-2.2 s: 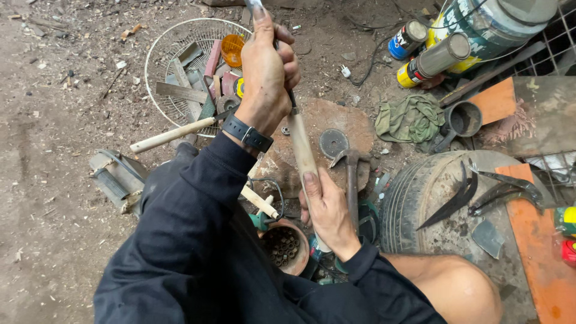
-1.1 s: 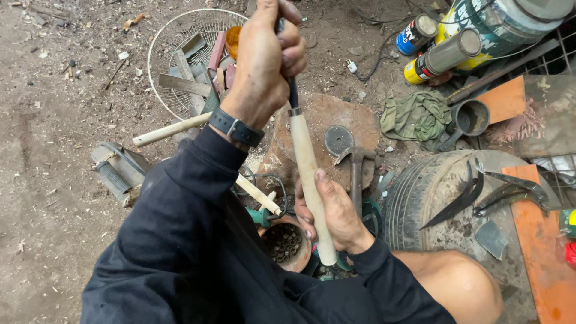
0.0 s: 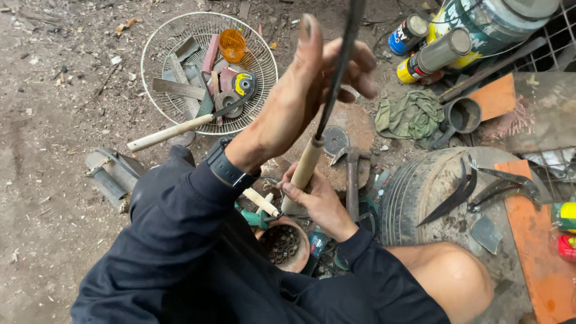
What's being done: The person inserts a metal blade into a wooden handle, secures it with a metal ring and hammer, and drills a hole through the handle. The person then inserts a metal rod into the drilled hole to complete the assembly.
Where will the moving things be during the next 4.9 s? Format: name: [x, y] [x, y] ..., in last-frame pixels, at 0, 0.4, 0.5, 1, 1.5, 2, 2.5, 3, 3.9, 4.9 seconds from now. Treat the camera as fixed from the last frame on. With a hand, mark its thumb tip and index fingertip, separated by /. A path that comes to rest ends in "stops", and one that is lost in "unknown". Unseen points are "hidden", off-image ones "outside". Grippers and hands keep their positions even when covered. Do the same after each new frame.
curved metal sickle blade: [347, 50] [322, 35] [329, 35] [316, 40] [263, 36] [256, 13] [264, 18] [310, 34] [394, 69] hidden
pale wooden handle: [302, 176] [310, 180] [309, 185] [313, 206] [313, 202] [314, 207] [315, 207] [314, 210] [320, 150] [456, 74]
left hand: [295, 41]/[363, 69] [351, 58]/[361, 91] [344, 54]/[357, 104] [330, 57]/[348, 111] outside/[286, 35] outside/[303, 48] outside/[316, 52] [324, 37]/[341, 96] [398, 135]/[407, 113] [312, 52]/[315, 57]
right hand: [284, 186]/[286, 177] [284, 182]/[294, 192] [283, 188]/[295, 199] [289, 213]/[303, 218] [291, 199]/[293, 195] [293, 206]/[292, 193] [293, 207]/[291, 196] [292, 208]/[285, 201] [309, 148]/[306, 149] [507, 28]/[486, 60]

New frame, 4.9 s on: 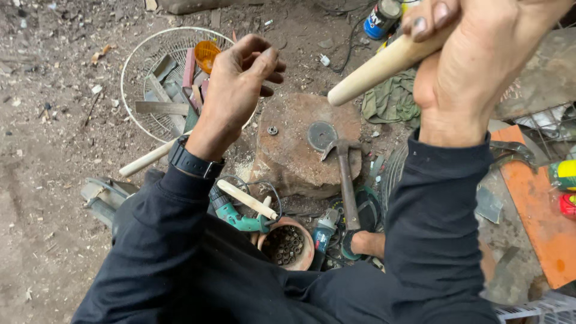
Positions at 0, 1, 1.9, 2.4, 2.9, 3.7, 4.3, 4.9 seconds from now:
curved metal sickle blade: hidden [335, 12] [258, 40] [248, 34] [272, 11] [530, 9] [459, 53] [406, 53]
pale wooden handle: [414, 50] [347, 143] [300, 189] [292, 208] [311, 186] [329, 149] [323, 133] [317, 136]
left hand: [272, 51]/[278, 55] [279, 50]/[285, 58] outside/[275, 22] [215, 0]/[268, 21] [210, 8]/[257, 32] [253, 27]/[265, 42] [234, 25]/[244, 36] [301, 81]/[307, 80]
right hand: outside/[440, 30] [343, 88]/[334, 92] [269, 162]/[279, 136] [278, 171]/[275, 135] [293, 160]/[305, 111] [330, 113]/[330, 110] [321, 110]/[318, 105] [310, 108]/[309, 105]

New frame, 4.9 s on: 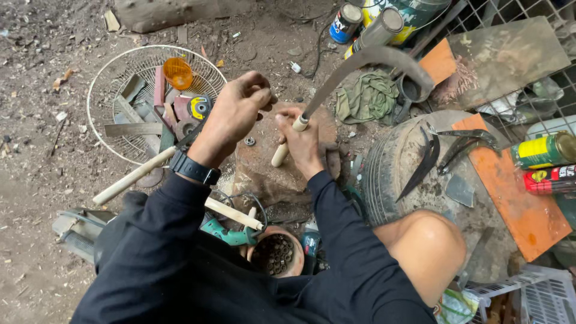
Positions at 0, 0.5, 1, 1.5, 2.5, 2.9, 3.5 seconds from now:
curved metal sickle blade: [364, 57] [414, 90] [484, 53] [371, 73] [262, 19] [260, 36] [207, 26]
pale wooden handle: [289, 141] [297, 154] [351, 114] [295, 151] [307, 162] [308, 156] [325, 143]
left hand: [265, 90]/[272, 88] [275, 95]/[277, 91] [271, 118]/[280, 100] [294, 129]/[287, 112] [278, 94]/[294, 86] [273, 91]/[291, 84] [170, 34]/[234, 38]
right hand: [280, 115]/[279, 112] [294, 121]/[289, 115] [343, 95]/[341, 90] [290, 134]/[285, 129] [332, 158]/[287, 140] [340, 143]/[285, 132] [339, 174]/[333, 138]

